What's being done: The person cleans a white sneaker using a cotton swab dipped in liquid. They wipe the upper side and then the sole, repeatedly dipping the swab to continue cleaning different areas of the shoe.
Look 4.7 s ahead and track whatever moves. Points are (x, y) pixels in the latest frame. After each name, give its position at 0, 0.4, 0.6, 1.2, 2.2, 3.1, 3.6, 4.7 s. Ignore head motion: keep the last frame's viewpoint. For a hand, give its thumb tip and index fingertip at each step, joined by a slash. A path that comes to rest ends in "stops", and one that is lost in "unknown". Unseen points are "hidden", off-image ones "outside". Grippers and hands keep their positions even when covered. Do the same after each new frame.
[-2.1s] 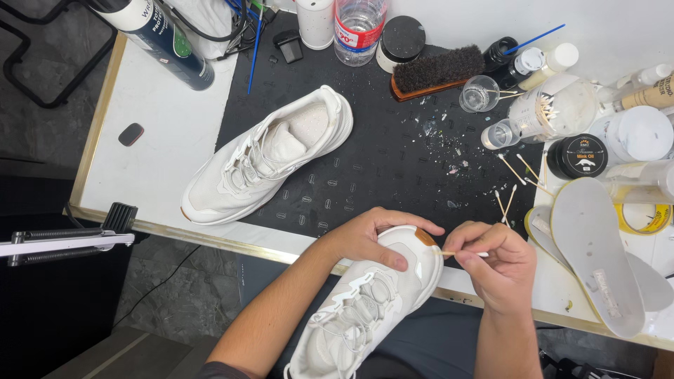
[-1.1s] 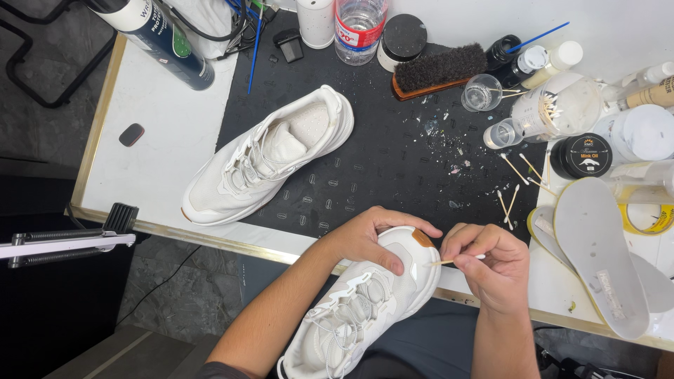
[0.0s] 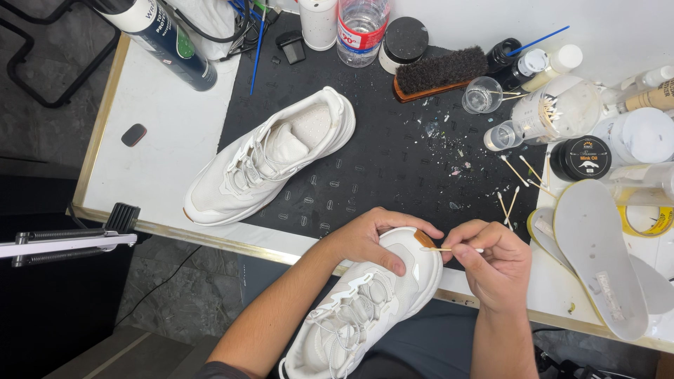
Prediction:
white sneaker: (362, 306) (362, 306) (362, 307) (368, 302) (389, 296) (387, 292) (382, 294) (387, 297)
cotton swab: (453, 249) (458, 261) (458, 253) (462, 247) (502, 108) (479, 100) (465, 199) (458, 231)
left hand: (403, 278)/(436, 236) (402, 279)/(435, 237) (403, 279)/(435, 236) (411, 270)/(435, 229) (407, 252)/(434, 212) (404, 259)/(431, 218) (404, 251)/(427, 213) (407, 259)/(428, 219)
right hand: (463, 247)/(473, 251) (461, 256)/(472, 260) (463, 248)/(474, 255) (473, 246)/(479, 254) (509, 114)/(512, 114) (478, 106)/(486, 108) (476, 199)/(471, 196) (456, 227)/(455, 229)

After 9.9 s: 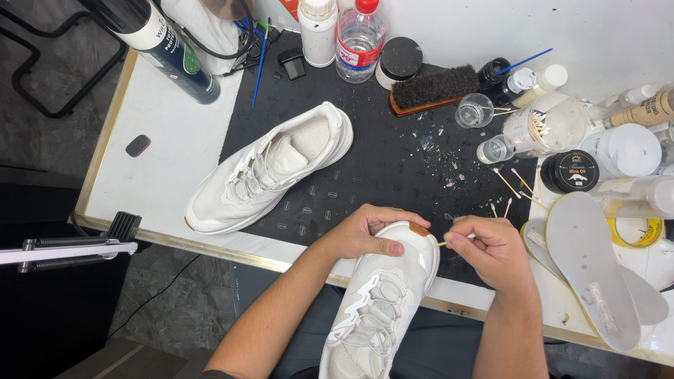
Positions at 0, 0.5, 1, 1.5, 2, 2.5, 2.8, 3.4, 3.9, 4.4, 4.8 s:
cotton swab: (451, 241) (457, 244) (459, 246) (484, 123) (485, 107) (448, 253) (442, 260) (430, 269) (428, 269) (445, 256) (451, 263)
left hand: (403, 255)/(424, 225) (409, 261)/(428, 225) (412, 263)/(429, 227) (408, 250)/(419, 219) (404, 255)/(422, 224) (400, 260)/(426, 224) (396, 267)/(427, 229) (393, 267)/(425, 228) (394, 266)/(426, 229) (408, 265)/(428, 226) (388, 255)/(436, 238)
right hand: (448, 236)/(450, 242) (456, 241)/(458, 243) (456, 242)/(460, 243) (486, 123)/(495, 135) (487, 103)/(499, 111) (447, 255)/(451, 247) (436, 259)/(442, 254) (417, 259)/(425, 258) (415, 260)/(425, 260) (451, 265)/(453, 258) (456, 274)/(455, 268)

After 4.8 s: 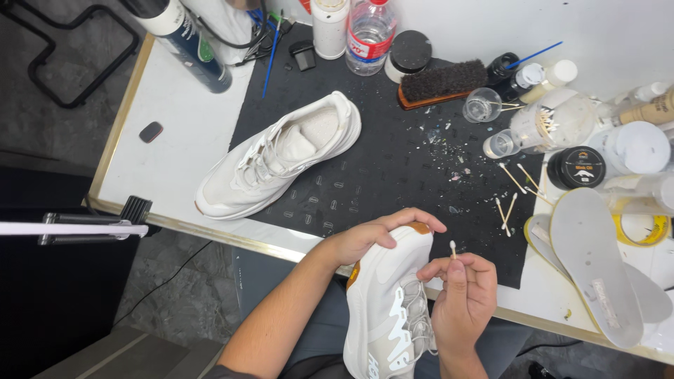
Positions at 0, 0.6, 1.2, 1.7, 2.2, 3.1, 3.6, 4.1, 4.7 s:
cotton swab: (454, 255) (444, 258) (437, 270) (434, 267) (427, 270) (449, 256) (448, 252) (455, 250) (487, 108)
right hand: (458, 266)/(457, 260) (445, 258)/(448, 251) (433, 263)/(437, 261) (437, 261)/(438, 262) (427, 266)/(431, 265) (451, 255)/(454, 247) (450, 251)/(454, 242) (447, 251)/(449, 246) (484, 108)/(488, 109)

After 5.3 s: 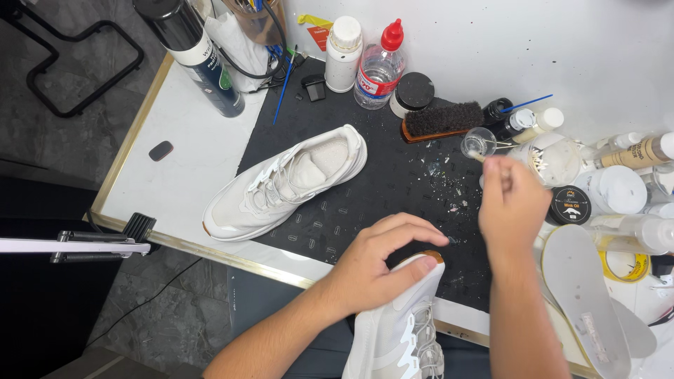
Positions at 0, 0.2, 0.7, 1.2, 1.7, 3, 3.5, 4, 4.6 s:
cotton swab: (487, 161) (449, 208) (448, 229) (448, 235) (482, 249) (467, 276) (468, 279) (466, 278) (462, 281)
left hand: (434, 262)/(443, 241) (467, 351)/(484, 334) (425, 363)/(427, 331) outside (407, 280)/(446, 246) (401, 278)/(441, 247) stops
right hand: (490, 167)/(490, 168) (462, 212)/(447, 213) (458, 236)/(444, 239) (458, 246)/(446, 243) (488, 254)/(486, 254) (464, 273)/(477, 274) stops

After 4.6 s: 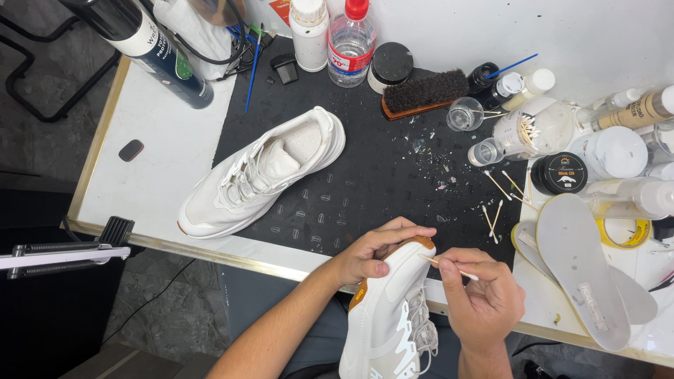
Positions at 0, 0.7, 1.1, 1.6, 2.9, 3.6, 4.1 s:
cotton swab: (449, 267) (447, 266) (455, 264) (436, 275) (427, 272) (476, 207) hidden
left hand: (382, 270)/(429, 233) (384, 268)/(430, 233) (382, 268)/(429, 233) (381, 265)/(428, 231) (379, 258)/(428, 227) stops
right hand: (448, 260)/(461, 263) (446, 260)/(460, 264) (454, 261)/(465, 266) (435, 273)/(447, 277) (424, 270)/(437, 277) (479, 217)/(482, 220) (466, 120)/(475, 124)

